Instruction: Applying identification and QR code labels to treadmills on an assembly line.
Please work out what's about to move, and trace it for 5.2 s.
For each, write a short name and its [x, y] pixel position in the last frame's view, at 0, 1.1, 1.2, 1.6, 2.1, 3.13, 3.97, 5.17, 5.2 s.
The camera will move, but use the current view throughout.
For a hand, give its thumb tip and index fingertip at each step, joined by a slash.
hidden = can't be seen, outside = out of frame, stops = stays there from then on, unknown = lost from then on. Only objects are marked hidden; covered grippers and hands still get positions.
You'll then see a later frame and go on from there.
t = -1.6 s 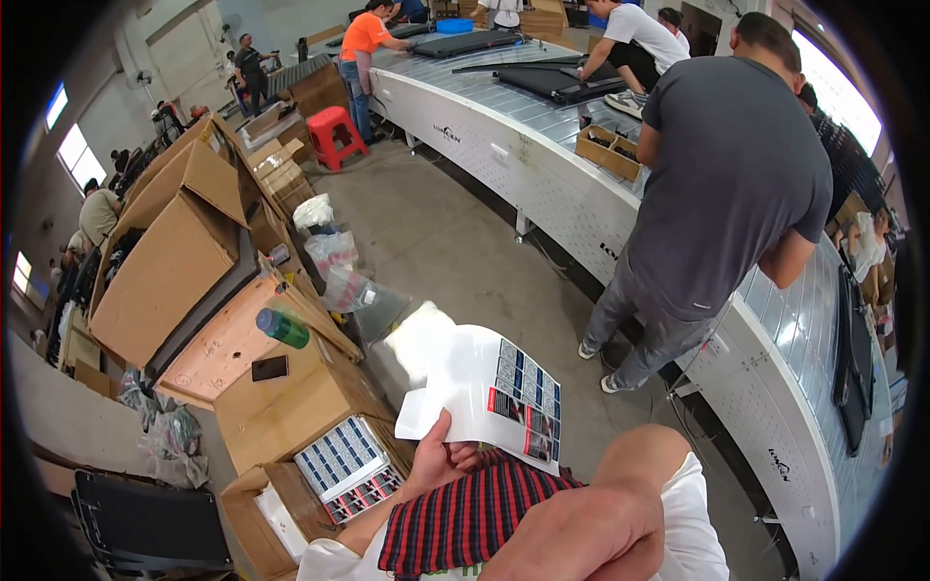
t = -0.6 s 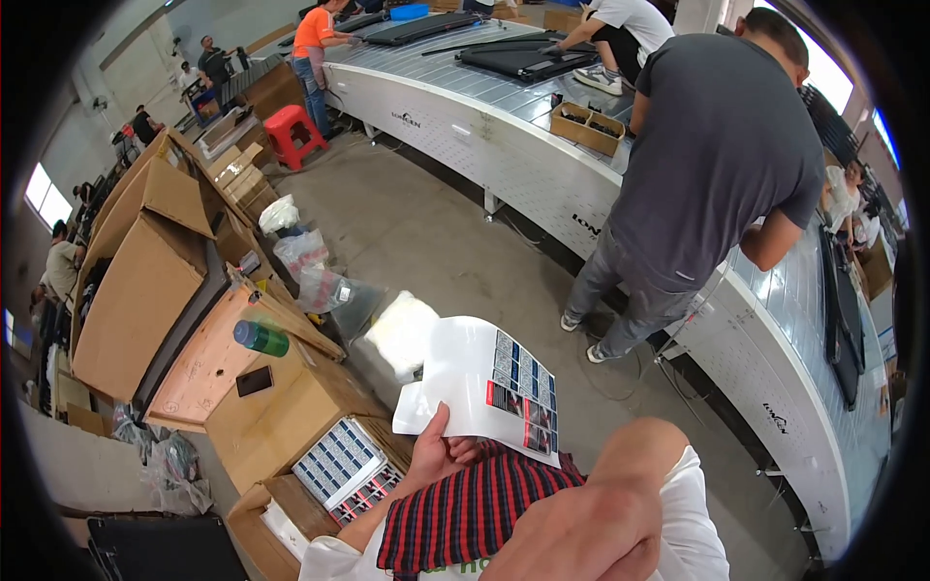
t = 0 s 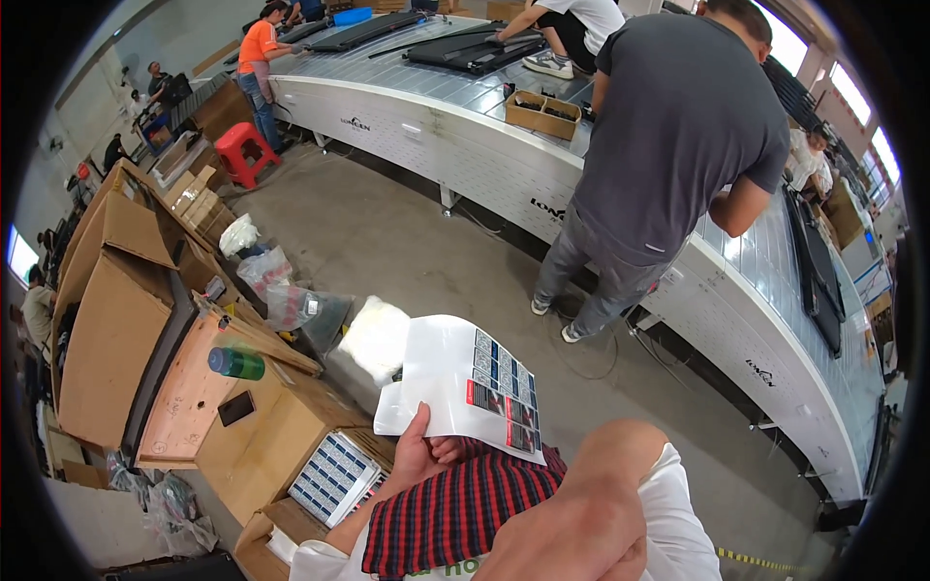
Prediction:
white sheets of QR and warning labels: [462, 383] [485, 372] [482, 380] [449, 423] [343, 533] [301, 558] [355, 488] [488, 554] [493, 553]
left hand: [419, 403]/[447, 411] [449, 413]/[477, 412] [454, 418]/[482, 415] [434, 456]/[459, 447] [339, 536]/[360, 545] [309, 558]/[325, 565] [364, 495]/[382, 500] [478, 580]/[482, 580] [482, 577]/[486, 576]
right hand: outside [768, 513]/[751, 517] [747, 500]/[736, 503] [670, 519]/[668, 507] outside outside [351, 417]/[345, 412] [343, 510]/[341, 511] [344, 509]/[340, 511]

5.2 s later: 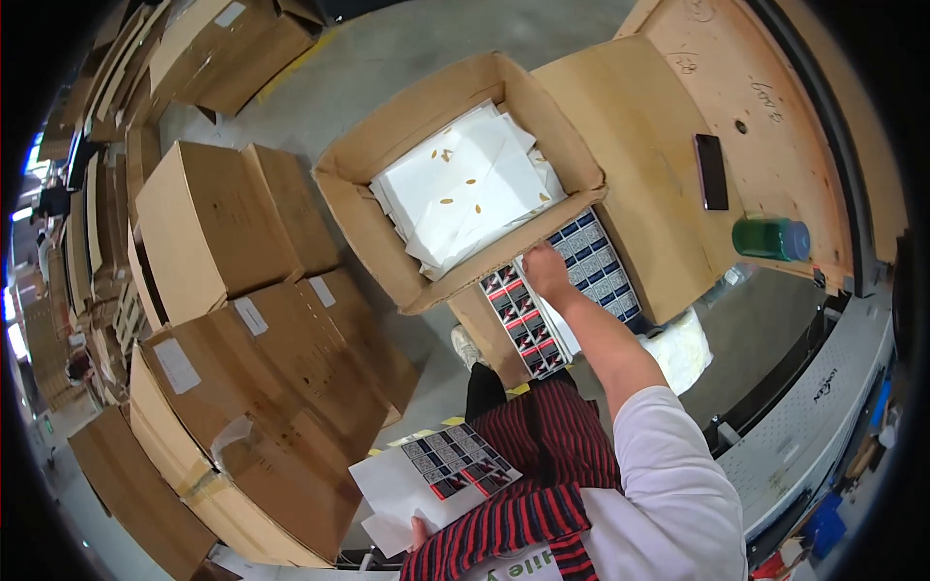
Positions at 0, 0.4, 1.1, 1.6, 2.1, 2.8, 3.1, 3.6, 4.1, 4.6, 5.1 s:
white sheets of QR and warning labels: [432, 479] [431, 474] [428, 466] [386, 503] [397, 565] outside outside outside outside outside outside
left hand: [398, 455]/[392, 443] [413, 474]/[407, 466] [423, 507]/[417, 502] [400, 534]/[408, 515] [415, 568]/[422, 562] outside outside outside outside outside outside
right hand: [527, 260]/[524, 250] [530, 251]/[531, 250] [532, 271]/[534, 269] [498, 150]/[489, 134] [375, 438]/[373, 422] [328, 526]/[323, 516] [312, 545]/[316, 539] outside outside outside outside

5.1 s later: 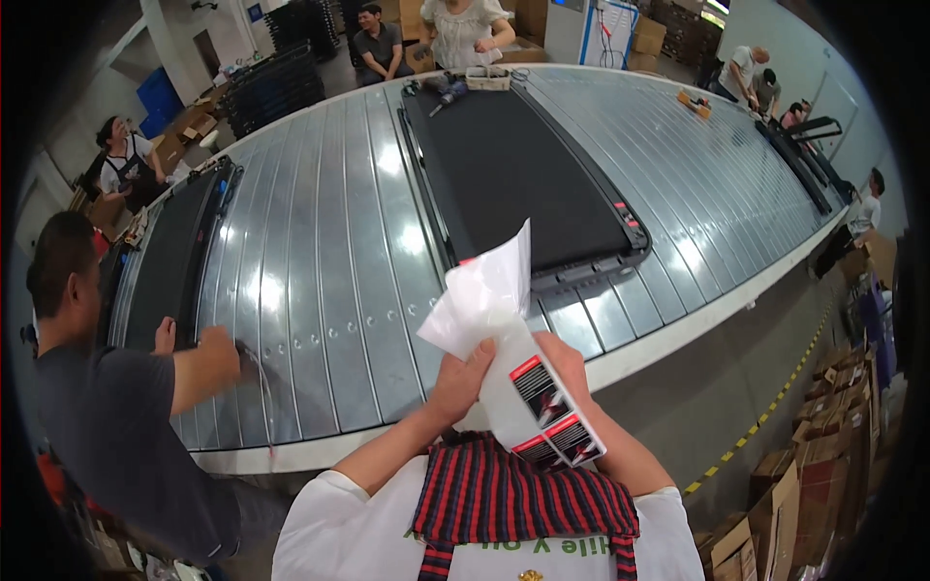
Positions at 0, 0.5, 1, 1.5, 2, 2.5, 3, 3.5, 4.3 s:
white sheets of QR and warning labels: [506, 349] [485, 308] [498, 317] [471, 328] [454, 330] [428, 324] [383, 324] [456, 316] [463, 330]
small QR code sticker: hidden hidden hidden hidden hidden hidden [416, 288] [421, 326] [443, 334]
left hand: [489, 341]/[499, 329] [455, 304]/[466, 308] [466, 309]/[473, 324] [444, 320]/[447, 319] [422, 318]/[432, 318] [405, 319]/[416, 321] [390, 310]/[397, 316] [452, 314]/[440, 334] [458, 327]/[451, 323]
right hand: [518, 372]/[522, 347] [481, 335]/[475, 329] [481, 357]/[471, 345] [475, 349]/[464, 333] [448, 321]/[438, 324] [434, 322]/[432, 319] [431, 288]/[428, 286] [468, 300]/[467, 295] [458, 317]/[442, 309]

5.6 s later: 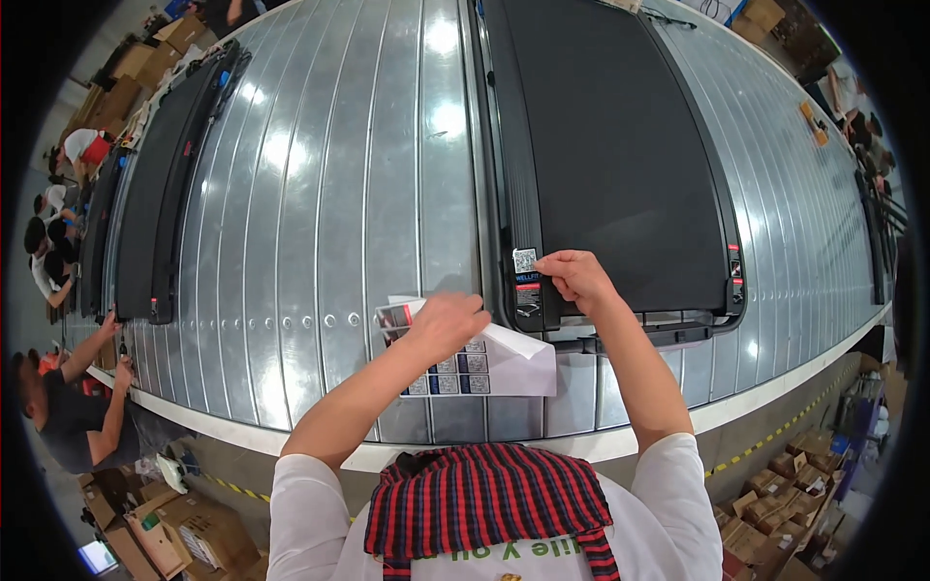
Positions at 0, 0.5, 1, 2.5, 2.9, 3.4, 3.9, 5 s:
white sheets of QR and warning labels: [468, 356] [501, 355] [501, 354] [490, 343] [441, 392] [328, 330] [284, 354] [219, 388]
left hand: [472, 326]/[470, 325] [489, 314]/[491, 311] [491, 314]/[497, 304] [490, 296]/[508, 282] [393, 377]/[395, 369] [276, 349]/[307, 337] [253, 373]/[281, 350] [210, 394]/[228, 392]
right hand: [539, 265]/[541, 269] [539, 264]/[542, 270] [538, 262]/[542, 268] [540, 265]/[546, 267] [536, 296]/[536, 274] [513, 261]/[531, 234] [361, 460]/[352, 452] outside

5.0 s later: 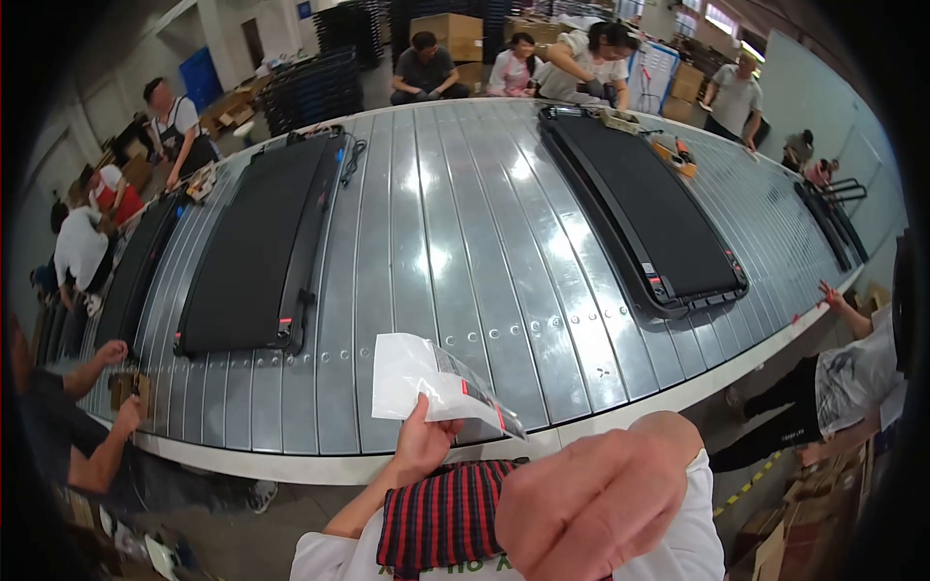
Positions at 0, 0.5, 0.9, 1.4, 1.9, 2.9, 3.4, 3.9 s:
white sheets of QR and warning labels: [436, 383] [434, 382] [435, 390] [450, 385] [436, 384] [413, 388] [408, 388] [397, 390]
left hand: [421, 392]/[447, 387] [412, 389]/[440, 390] [411, 398]/[438, 398] [426, 392]/[452, 392] [409, 395]/[435, 396] [390, 398]/[417, 400] [384, 397]/[409, 400] [371, 398]/[399, 402]

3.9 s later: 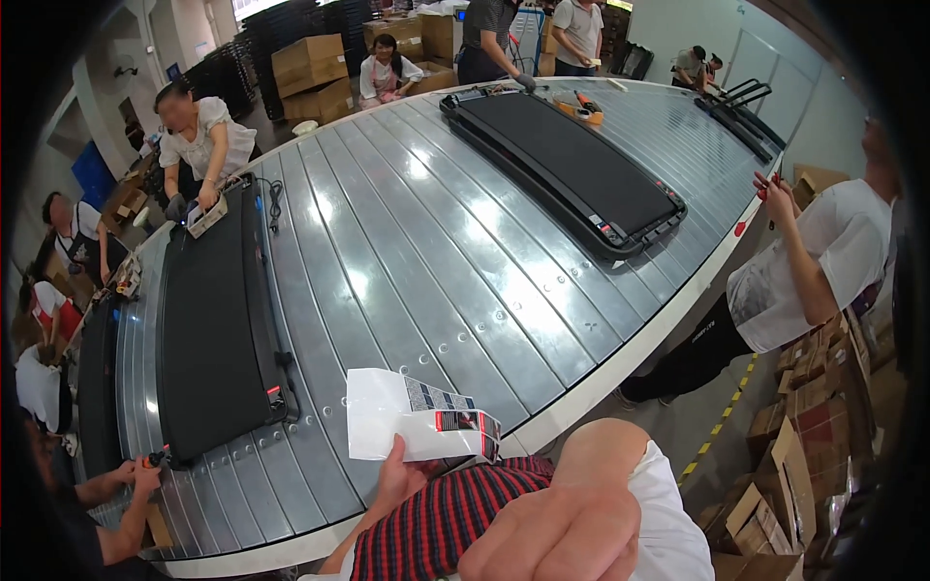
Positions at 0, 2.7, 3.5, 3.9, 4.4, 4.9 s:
white sheets of QR and warning labels: [416, 417] [215, 398] [233, 454] [246, 469] [242, 448] [208, 457]
left hand: [395, 435]/[422, 428] [247, 453]/[245, 427] [230, 485]/[241, 463] [239, 494]/[252, 482] [251, 479]/[253, 467] [217, 480]/[227, 472]
right hand: outside [374, 356]/[355, 306] [283, 472]/[267, 451] [280, 508]/[284, 496] [273, 469]/[278, 466] [236, 492]/[236, 483]

